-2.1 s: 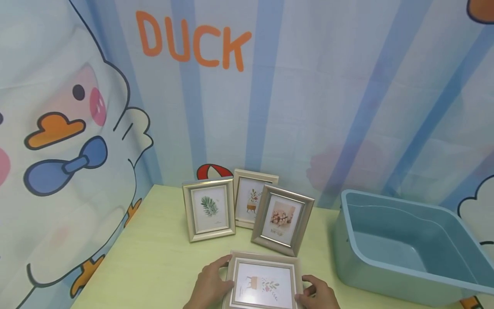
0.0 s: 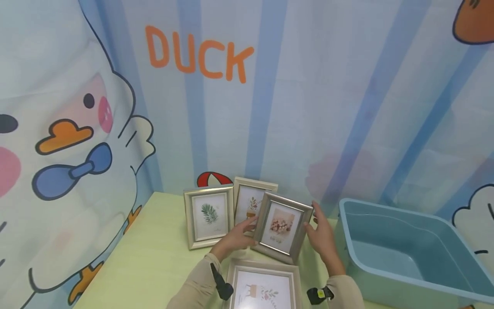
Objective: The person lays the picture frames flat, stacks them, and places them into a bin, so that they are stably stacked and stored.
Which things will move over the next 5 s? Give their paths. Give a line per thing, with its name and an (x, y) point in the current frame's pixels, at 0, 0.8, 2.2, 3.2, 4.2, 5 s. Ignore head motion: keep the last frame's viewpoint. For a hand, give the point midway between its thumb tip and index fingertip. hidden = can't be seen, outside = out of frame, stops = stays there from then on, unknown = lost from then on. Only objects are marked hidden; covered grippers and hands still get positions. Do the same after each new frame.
silver frame with pink flower picture: (282, 227) (282, 228) (301, 227) (299, 222) (285, 239) (286, 252)
left hand: (257, 224) (256, 226) (263, 234) (260, 231) (246, 234) (248, 242)
right hand: (304, 208) (300, 207) (324, 209) (328, 220) (313, 240) (313, 240)

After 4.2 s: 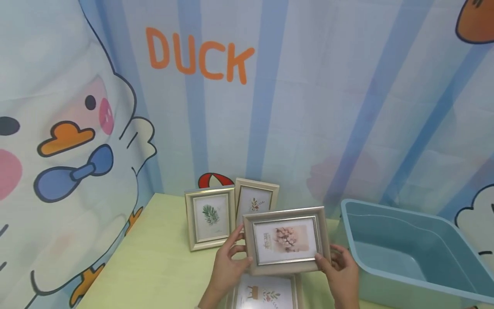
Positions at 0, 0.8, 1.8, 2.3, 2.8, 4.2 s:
silver frame with pink flower picture: (286, 240) (288, 253) (280, 267) (279, 266) (279, 272) (288, 262)
left hand: (247, 235) (249, 243) (245, 242) (248, 233) (250, 239) (247, 248)
right hand: (315, 241) (315, 241) (305, 257) (301, 264) (299, 265) (317, 262)

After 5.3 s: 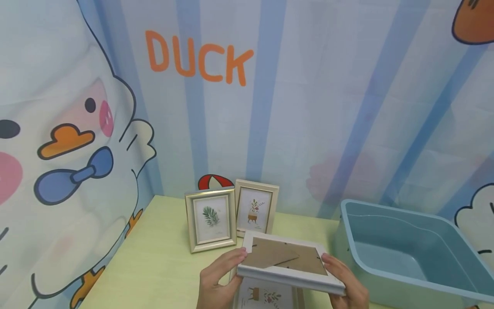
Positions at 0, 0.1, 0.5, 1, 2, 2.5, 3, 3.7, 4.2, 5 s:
silver frame with pink flower picture: (287, 259) (287, 259) (285, 265) (278, 287) (272, 282) (272, 283) (274, 286) (269, 287) stops
left hand: (246, 256) (246, 254) (245, 243) (245, 243) (238, 243) (237, 240) (238, 259) (235, 264) stops
right hand: (318, 259) (315, 258) (311, 259) (307, 269) (307, 263) (309, 273) (311, 275) (299, 276) stops

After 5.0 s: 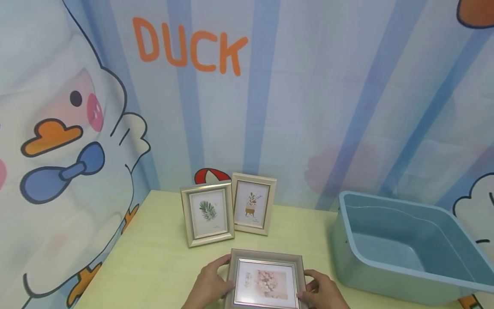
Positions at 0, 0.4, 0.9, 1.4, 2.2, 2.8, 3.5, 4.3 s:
gold frame with green leaf picture: (208, 214) (208, 214) (208, 214) (208, 214) (208, 214) (209, 217) (202, 205) (219, 212)
left hand: (233, 260) (222, 249) (198, 232) (195, 226) (194, 229) (190, 232) (184, 227) (189, 224)
right hand: (295, 272) (296, 248) (265, 212) (239, 197) (228, 187) (226, 189) (232, 185) (251, 199)

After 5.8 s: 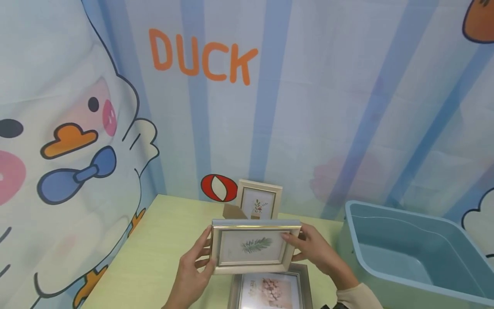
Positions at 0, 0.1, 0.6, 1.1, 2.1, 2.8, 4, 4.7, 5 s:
gold frame with green leaf picture: (253, 246) (255, 246) (265, 249) (269, 264) (274, 261) (279, 256) (269, 280) (266, 276) (263, 274)
left hand: (216, 235) (218, 233) (233, 224) (240, 235) (244, 245) (240, 251) (236, 245) (231, 241) (229, 239)
right hand: (277, 223) (279, 224) (288, 237) (292, 252) (302, 256) (308, 254) (299, 263) (303, 247) (300, 252)

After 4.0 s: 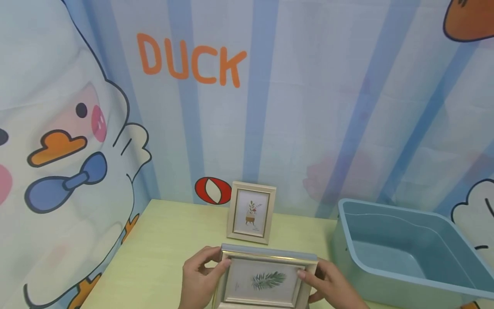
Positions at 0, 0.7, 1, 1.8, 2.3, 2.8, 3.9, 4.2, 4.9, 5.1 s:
left hand: (230, 246) (226, 243) (223, 241) (222, 234) (231, 250) (236, 258) (237, 261) (238, 261) (229, 243) (226, 231)
right hand: (293, 262) (298, 246) (294, 251) (296, 259) (304, 266) (297, 271) (299, 278) (298, 279) (301, 258) (299, 235)

